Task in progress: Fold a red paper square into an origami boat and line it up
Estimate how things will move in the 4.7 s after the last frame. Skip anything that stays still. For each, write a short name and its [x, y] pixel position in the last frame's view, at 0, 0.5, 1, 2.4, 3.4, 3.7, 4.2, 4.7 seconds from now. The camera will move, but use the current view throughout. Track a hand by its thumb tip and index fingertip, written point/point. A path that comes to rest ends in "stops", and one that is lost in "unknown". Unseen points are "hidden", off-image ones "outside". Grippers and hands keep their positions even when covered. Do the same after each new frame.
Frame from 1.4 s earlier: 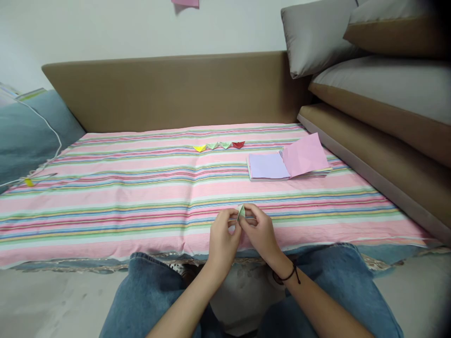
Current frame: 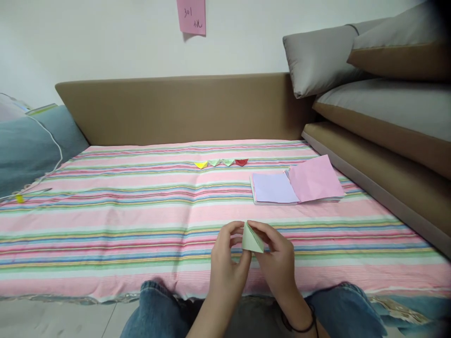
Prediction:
light green folded origami paper: [251, 239] [251, 245] [250, 247] [258, 246] [252, 240] [238, 241] [249, 239] [246, 240]
left hand: [246, 244]/[245, 225] [243, 244]/[250, 230] [243, 245]/[246, 232] [248, 247]/[256, 236] [244, 236]/[235, 225] [230, 228]/[214, 226] [249, 243]/[240, 231] [251, 240]/[248, 245]
right hand: [252, 237]/[247, 225] [252, 239]/[250, 225] [253, 239]/[249, 227] [254, 238]/[250, 228] [247, 241]/[250, 217] [244, 245]/[247, 227] [256, 235]/[262, 221] [252, 238]/[256, 227]

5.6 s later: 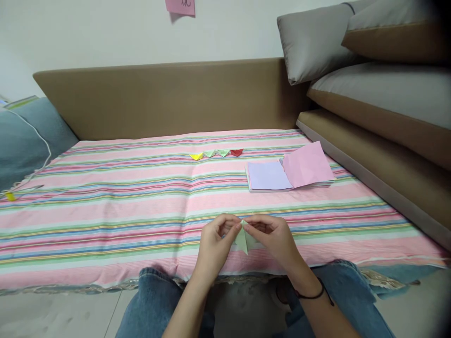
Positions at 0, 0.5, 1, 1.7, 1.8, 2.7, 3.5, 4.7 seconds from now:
light green folded origami paper: [244, 238] [246, 238] [247, 241] [242, 225] [239, 226] [243, 223] [243, 229] [244, 227]
left hand: [242, 223]/[241, 222] [244, 225]/[244, 219] [241, 228]/[245, 229] [234, 217]/[225, 207] [233, 217]/[225, 209] [241, 225]/[232, 217] [237, 224]/[237, 229] [238, 232]/[240, 232]
right hand: [245, 226]/[242, 222] [248, 224]/[243, 221] [247, 224]/[243, 223] [244, 230]/[249, 221] [242, 231]/[248, 222] [248, 224]/[248, 210] [252, 240]/[247, 223] [254, 231]/[252, 233]

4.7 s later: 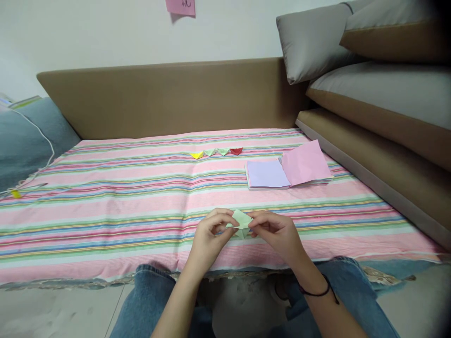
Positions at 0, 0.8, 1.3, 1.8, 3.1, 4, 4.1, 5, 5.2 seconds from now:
left hand: [236, 227]/[238, 227] [236, 223]/[228, 221] [240, 226]/[240, 222] [242, 228]/[240, 226] [244, 236]/[243, 215] [238, 233]/[246, 225] [239, 232]/[245, 226] [244, 228]/[243, 233] [241, 227]/[240, 230]
right hand: [251, 226]/[250, 228] [249, 232]/[248, 224] [252, 221]/[250, 221] [249, 224]/[248, 214] [249, 224]/[246, 219] [248, 229]/[244, 229] [248, 229]/[246, 226] [248, 226]/[251, 227] [247, 228]/[250, 230]

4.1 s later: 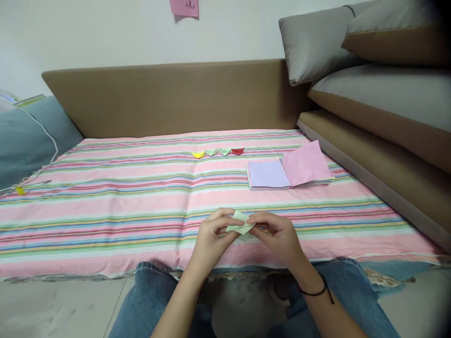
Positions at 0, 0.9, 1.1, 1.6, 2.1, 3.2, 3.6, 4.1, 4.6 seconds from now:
light green folded origami paper: [241, 223] [243, 227] [243, 230] [243, 233] [240, 238] [243, 232] [244, 230] [246, 227] [247, 225]
left hand: [240, 230]/[247, 225] [245, 226]/[244, 231] [242, 225]/[241, 228] [241, 224]/[240, 220] [240, 224]/[239, 225] [238, 221]/[220, 218] stops
right hand: [249, 228]/[247, 224] [249, 224]/[252, 226] [248, 227]/[251, 228] [246, 227]/[250, 229] [245, 228]/[249, 232] [248, 222]/[249, 223] [246, 220]/[247, 224] [244, 224]/[243, 231] [241, 227]/[239, 234]

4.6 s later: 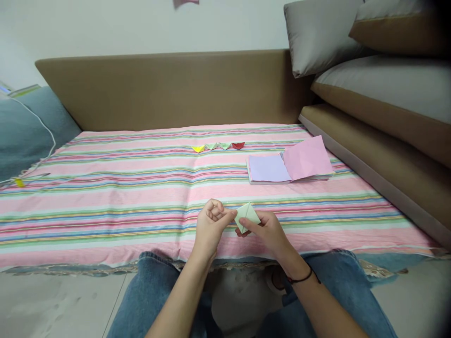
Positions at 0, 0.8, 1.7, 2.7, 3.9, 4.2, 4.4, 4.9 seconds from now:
light green folded origami paper: [247, 217] [240, 206] [242, 205] [244, 213] [242, 209] [243, 210] stops
left hand: [237, 211]/[222, 211] [236, 212]/[220, 208] [243, 213]/[240, 216] [245, 218]/[245, 220] [242, 217]/[240, 214] [240, 216]/[241, 211] [239, 218]/[241, 213] [242, 222]/[245, 217]
right hand: [240, 219]/[239, 226] [245, 212]/[245, 221] [244, 217]/[248, 223] [246, 217]/[246, 219] [250, 212]/[250, 219] [252, 215]/[246, 212] [252, 219]/[248, 209] [255, 220]/[252, 219]

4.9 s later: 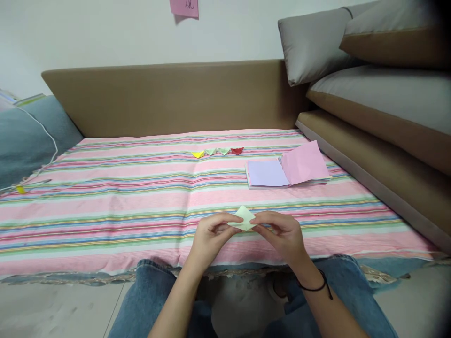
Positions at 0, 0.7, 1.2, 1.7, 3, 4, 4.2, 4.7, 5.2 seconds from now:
light green folded origami paper: [243, 219] [240, 219] [237, 224] [235, 230] [239, 234] [242, 231] [238, 228] [240, 226] [240, 223]
left hand: [241, 228]/[244, 222] [243, 227]/[243, 226] [243, 224]/[240, 216] [235, 221]/[227, 216] [238, 224]/[238, 228] [239, 221]/[220, 214] [236, 218]/[216, 214] [235, 216]/[215, 215] [234, 216]/[213, 216]
right hand: [254, 225]/[251, 224] [250, 225]/[249, 224] [249, 225]/[248, 228] [243, 228]/[244, 230] [245, 226]/[245, 228] [248, 219]/[247, 224] [245, 219]/[243, 226] [241, 224]/[242, 235] [237, 227]/[237, 238]

